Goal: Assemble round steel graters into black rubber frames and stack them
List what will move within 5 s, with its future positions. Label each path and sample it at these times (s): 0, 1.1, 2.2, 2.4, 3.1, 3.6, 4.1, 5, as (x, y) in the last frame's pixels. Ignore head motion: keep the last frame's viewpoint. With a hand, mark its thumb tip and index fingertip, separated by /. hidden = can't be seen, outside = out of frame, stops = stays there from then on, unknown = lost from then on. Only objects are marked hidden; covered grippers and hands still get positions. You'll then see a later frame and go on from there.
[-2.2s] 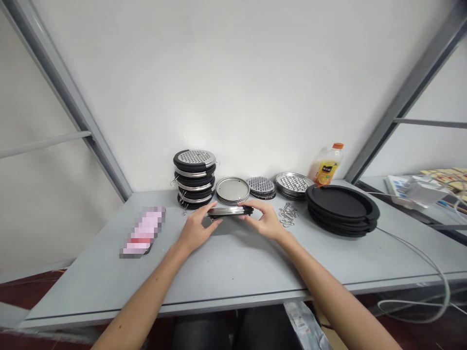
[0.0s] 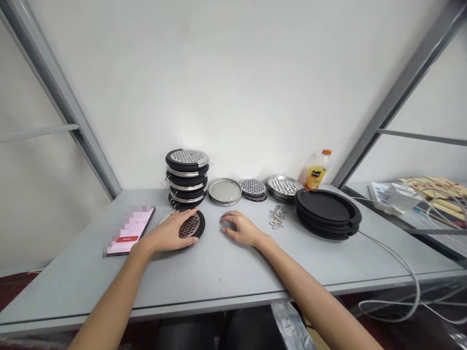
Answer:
steel grater in black rubber frame: (182, 227) (178, 229) (194, 225) (199, 224) (187, 230) stops
left hand: (195, 237)/(198, 208) (206, 214)/(209, 216) (192, 199)/(194, 204) (201, 205)/(202, 212) (198, 208)/(198, 213) (194, 203)/(193, 189) (192, 197)/(185, 178) (194, 205)/(192, 201)
right hand: (223, 229)/(219, 223) (231, 202)/(228, 201) (208, 246)/(203, 221) (209, 246)/(204, 217) (199, 253)/(196, 226) (200, 249)/(193, 231) (199, 249)/(194, 229) (203, 245)/(199, 222)

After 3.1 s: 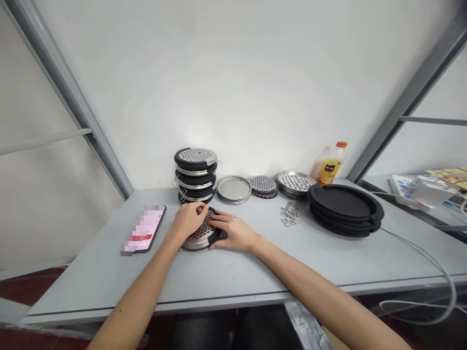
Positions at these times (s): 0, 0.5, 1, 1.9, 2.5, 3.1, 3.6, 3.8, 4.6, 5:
steel grater in black rubber frame: (198, 228) (197, 230) (196, 229) (196, 230) (188, 234) stops
left hand: (208, 206)/(209, 211) (204, 201)/(203, 187) (202, 195)/(195, 176) (204, 203)/(202, 199) (199, 210)/(195, 205) (201, 210)/(195, 207) (201, 210)/(196, 205) (199, 209)/(196, 202) (199, 205)/(194, 189) (207, 210)/(207, 203)
right hand: (212, 251)/(207, 224) (213, 247)/(205, 229) (212, 247)/(206, 227) (215, 243)/(210, 220) (216, 248)/(206, 222) (218, 238)/(211, 219) (218, 237)/(211, 219) (218, 237)/(211, 219) (218, 237)/(211, 220) (239, 203)/(237, 192)

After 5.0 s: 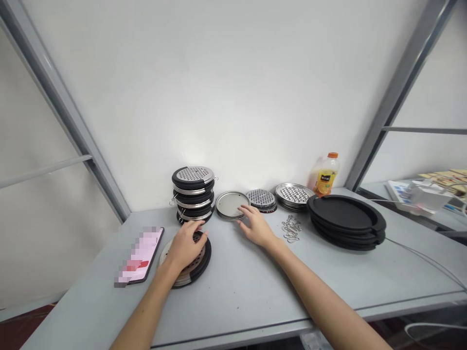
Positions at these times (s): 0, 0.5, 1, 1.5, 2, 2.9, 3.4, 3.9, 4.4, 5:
left hand: (206, 230)/(206, 222) (212, 254)/(215, 236) (209, 245)/(212, 231) (211, 242)/(213, 233) stops
right hand: (239, 221)/(236, 209) (242, 217)/(239, 217) (239, 215)/(236, 216) (241, 215)/(236, 216) (241, 214)/(238, 215) (242, 220)/(238, 213) (240, 216)/(237, 210) (240, 219)/(237, 216) (242, 217)/(237, 215) (247, 205)/(241, 202)

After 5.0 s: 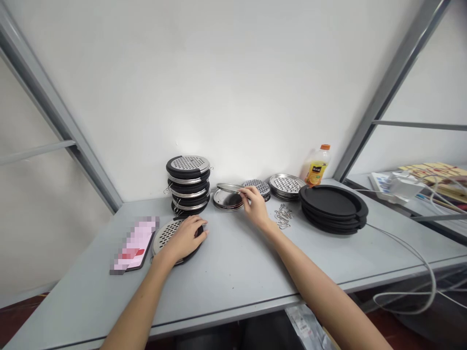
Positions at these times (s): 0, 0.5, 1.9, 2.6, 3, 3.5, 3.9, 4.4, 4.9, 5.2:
shallow round steel dish: (231, 188) (234, 224) (238, 232) stops
perforated steel grater disc: (256, 186) (256, 186) (256, 186) (253, 184) (242, 202) (235, 214) (238, 226) (236, 225) (236, 227) (234, 218)
left hand: (207, 230)/(209, 224) (207, 228)/(208, 221) (234, 236)/(233, 215) (234, 239)/(230, 217) (232, 236)/(230, 223) (222, 225)/(222, 229) (220, 231)/(225, 227) (219, 233)/(224, 232) (219, 227)/(224, 224) (217, 222)/(221, 222)
right hand: (242, 194)/(236, 191) (253, 210)/(250, 209) (258, 205)/(261, 190) (261, 195)/(258, 185) (257, 197)/(260, 188) (253, 200)/(249, 196) (249, 202)/(245, 203) (243, 209)/(241, 212) (244, 209)/(241, 213) (245, 207)/(240, 206)

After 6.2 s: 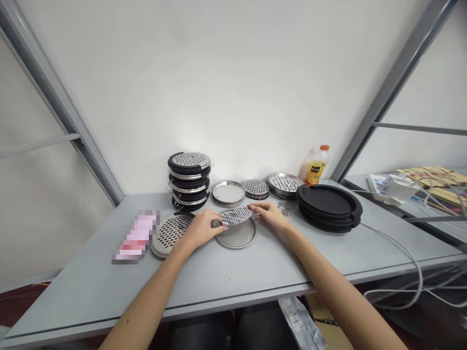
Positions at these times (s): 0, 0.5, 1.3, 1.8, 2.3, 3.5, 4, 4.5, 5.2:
perforated steel grater disc: (236, 216) (233, 220) (232, 225) (232, 227) (235, 227) (236, 228) (234, 228) (233, 223) (232, 222)
left hand: (226, 227)/(226, 222) (226, 250)/(227, 207) (225, 249)/(226, 212) (226, 249)/(227, 215) (227, 249)/(227, 216) (228, 249)/(227, 216) (229, 242)/(227, 216) (229, 241)/(226, 213) (228, 241)/(225, 213)
right hand: (250, 207)/(247, 207) (247, 216)/(244, 208) (244, 215)/(242, 212) (245, 219)/(239, 213) (254, 222)/(237, 213) (242, 215)/(238, 215) (243, 216)/(238, 212) (242, 210)/(238, 210) (244, 209)/(241, 212)

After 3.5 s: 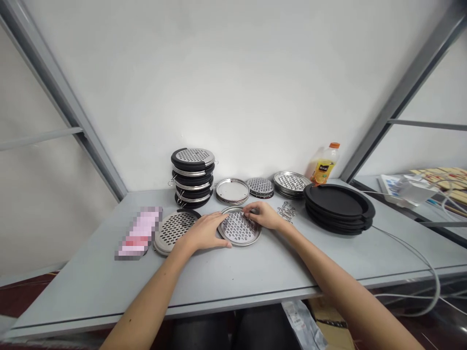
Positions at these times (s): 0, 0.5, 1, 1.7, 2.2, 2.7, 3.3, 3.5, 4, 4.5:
left hand: (231, 248)/(230, 215) (233, 242)/(231, 215) (233, 240)/(229, 211) (232, 240)/(228, 211) (228, 229)/(227, 213) (230, 233)/(226, 216) (231, 246)/(226, 219) (231, 245)/(226, 221) (230, 245)/(224, 225) (229, 244)/(227, 211)
right hand: (246, 214)/(242, 214) (247, 214)/(242, 210) (246, 208)/(242, 208) (248, 208)/(246, 211) (248, 212)/(246, 215) (255, 213)/(251, 216) stops

